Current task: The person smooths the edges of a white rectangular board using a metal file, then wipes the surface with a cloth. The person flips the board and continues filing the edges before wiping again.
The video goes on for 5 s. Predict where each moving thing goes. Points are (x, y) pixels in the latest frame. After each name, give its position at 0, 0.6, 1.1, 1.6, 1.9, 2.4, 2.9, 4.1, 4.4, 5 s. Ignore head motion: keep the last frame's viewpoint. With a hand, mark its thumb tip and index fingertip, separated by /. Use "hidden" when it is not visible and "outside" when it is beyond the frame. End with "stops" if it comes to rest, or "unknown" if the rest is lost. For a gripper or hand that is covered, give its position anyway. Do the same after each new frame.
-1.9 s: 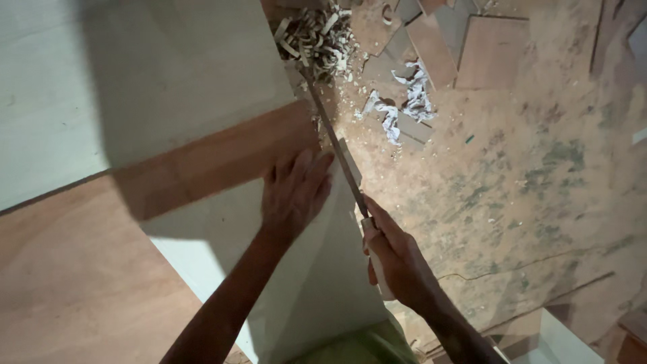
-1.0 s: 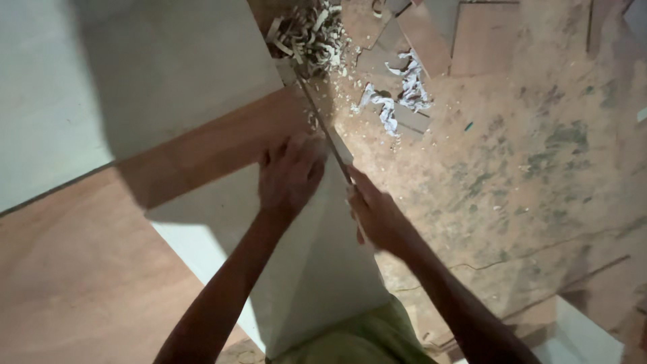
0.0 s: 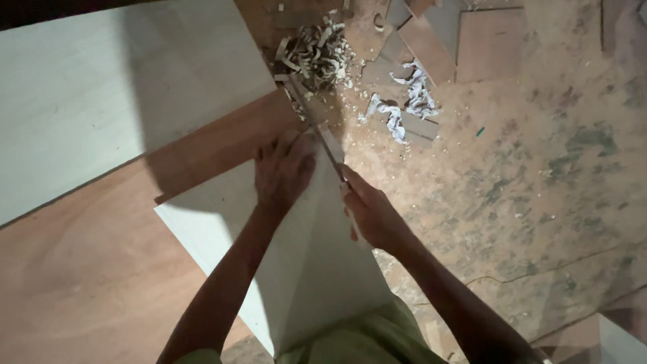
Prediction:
white rectangular board: (287, 243) (285, 244) (279, 247) (281, 250) (281, 251) (283, 262) (282, 257) (282, 254) stops
long metal file: (328, 154) (330, 159) (342, 183) (346, 192) (354, 210) (336, 174) (325, 149) (341, 187) (351, 205) (362, 226)
right hand: (344, 184)/(339, 162) (345, 194)/(342, 170) (355, 212)/(352, 186) (357, 228)/(354, 204) (365, 236)/(362, 209) (354, 203)/(348, 177) (338, 176)/(332, 151) (356, 218)/(349, 192) (364, 233)/(361, 207) (374, 257)/(370, 233)

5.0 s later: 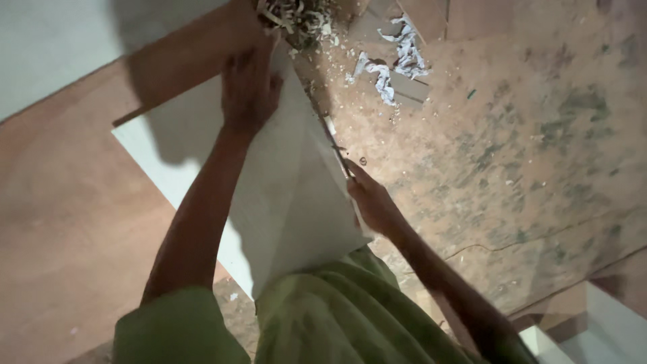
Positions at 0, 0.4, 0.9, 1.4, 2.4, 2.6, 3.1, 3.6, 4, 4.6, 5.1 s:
white rectangular board: (257, 180) (259, 175) (261, 171) (263, 174) (222, 153) (210, 151) (200, 130) (201, 129) (203, 128) (200, 125) (197, 129)
long metal file: (337, 152) (368, 162) (360, 154) (362, 164) (349, 80) (354, 124) (382, 185) (352, 186) (359, 185) (350, 169) (357, 184)
left hand: (276, 76)/(271, 33) (279, 68)/(282, 14) (280, 60)/(276, 11) (199, 200)/(143, 200) (181, 243)/(143, 244) (140, 215)/(102, 211) (283, 191)/(275, 166) (326, 199)/(331, 181) (325, 194)/(336, 175) (329, 193)/(336, 174) (330, 192)/(331, 173)
right hand: (349, 182)/(346, 161) (365, 211)/(373, 178) (351, 201)/(362, 184) (348, 208)/(358, 194) (347, 129)/(358, 121) (350, 175)/(360, 164) (366, 225)/(383, 202) (358, 222)/(361, 187) (360, 202)/(361, 169) (359, 206)/(357, 178) (362, 207)/(361, 179)

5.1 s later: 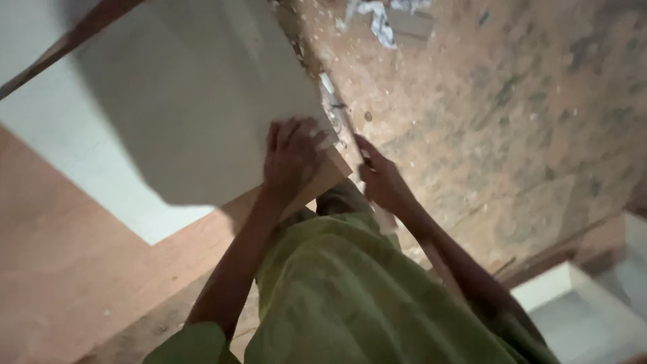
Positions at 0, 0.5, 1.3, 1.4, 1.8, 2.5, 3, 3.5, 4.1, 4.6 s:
white rectangular board: (167, 106) (163, 112) (163, 112) (163, 112) (163, 112) (163, 112) (163, 112) (185, 135) (168, 124) (150, 153)
long metal file: (354, 142) (230, 225) outside outside outside hidden hidden hidden hidden hidden
white wiping cloth: hidden hidden hidden hidden hidden (78, 306) (97, 211) (1, 108) outside (297, 128)
left hand: (325, 154)/(322, 133) (187, 241)/(187, 223) outside unknown
right hand: (362, 166)/(358, 134) (286, 269)/(275, 249) (109, 333)/(87, 318) (129, 314)/(117, 291) outside (104, 310)/(45, 300) (113, 202)/(73, 203) (20, 106)/outside outside (288, 139)/(298, 107)

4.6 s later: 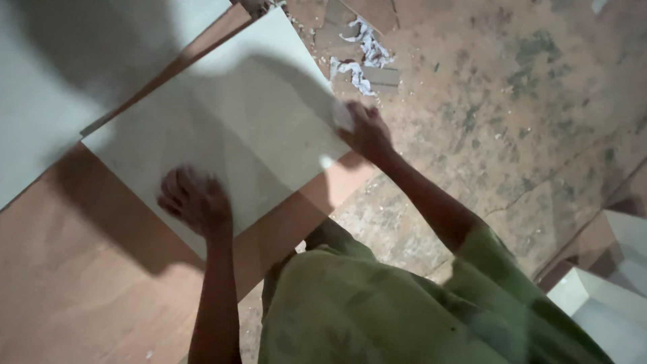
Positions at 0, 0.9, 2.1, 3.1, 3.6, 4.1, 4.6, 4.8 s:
white rectangular board: (224, 136) (245, 107) (248, 105) (251, 115) (247, 94) (245, 87) (248, 93) (243, 138)
white wiping cloth: (344, 115) (306, 185) (213, 233) (211, 137) (242, 142) (308, 154) (370, 83) (361, 132)
left hand: (209, 175)/(183, 168) (197, 169)/(194, 144) (269, 190)/(253, 178) (171, 155)/(148, 141) (179, 125)/(167, 109) (190, 121)/(173, 110) (197, 161)/(160, 162) (170, 188)/(128, 185)
right hand: (337, 124)/(345, 99) (318, 196)/(297, 187) (201, 241)/(181, 231) (221, 162)/(197, 142) (277, 114)/(269, 94) (341, 130)/(340, 117) (364, 94)/(366, 84) (359, 134)/(365, 123)

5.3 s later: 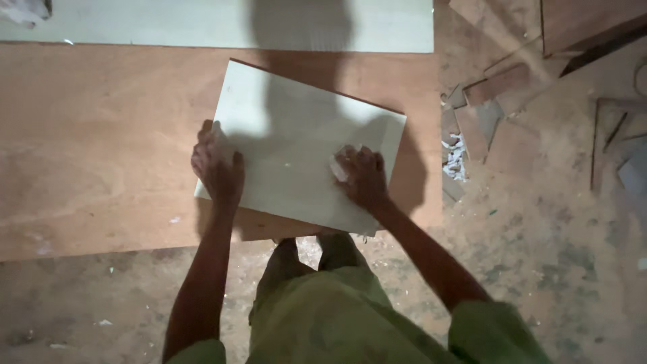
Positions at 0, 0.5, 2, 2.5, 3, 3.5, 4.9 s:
white rectangular board: (301, 152) (298, 151) (287, 138) (283, 151) (292, 155) (271, 153) (301, 151)
white wiping cloth: (342, 167) (365, 166) (362, 103) (325, 103) (238, 126) (226, 64) (386, 230)
left hand: (233, 152)/(212, 124) (234, 139)/(204, 123) (233, 140)/(202, 128) (237, 147)/(209, 136) (210, 200)/(195, 190) (199, 196)/(184, 187) (211, 192)/(203, 180)
right hand: (344, 175)/(343, 150) (353, 167)/(344, 149) (315, 107)/(314, 90) (291, 98)/(289, 80) (238, 97)/(243, 88) (209, 111)/(212, 105) (378, 222)/(382, 213)

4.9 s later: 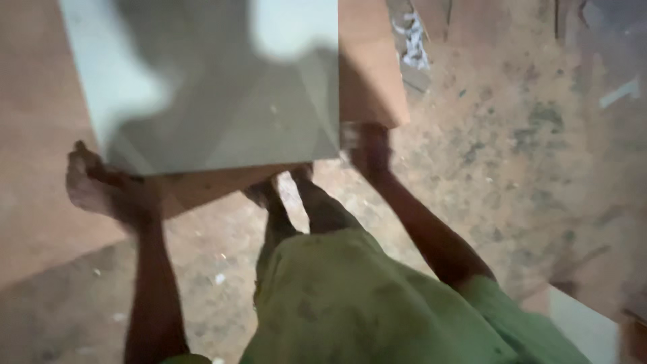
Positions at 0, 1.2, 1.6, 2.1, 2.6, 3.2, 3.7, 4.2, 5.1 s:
white rectangular board: (212, 71) (208, 70) (207, 74) (201, 75) (209, 79) (214, 50) (222, 68) (207, 69) (212, 61)
white wiping cloth: (350, 142) (310, 118) (320, 92) (318, 155) (281, 131) (163, 54) (139, 10) outside outside
left hand: (113, 160)/(96, 147) (238, 88)/(223, 56) (244, 85)/(228, 52) (233, 102)/(215, 70) (111, 115)/(64, 98) (100, 105)/(56, 81) (98, 99)/(60, 78) (76, 28)/outside (73, 17)/outside
right hand: (339, 135)/(340, 124) (315, 64)/(326, 50) (308, 57)/(322, 44) (313, 133)/(326, 118) (231, 114)/(220, 99) (180, 76)/(168, 55) (167, 23)/(159, 3) (148, 15)/outside (138, 20)/outside

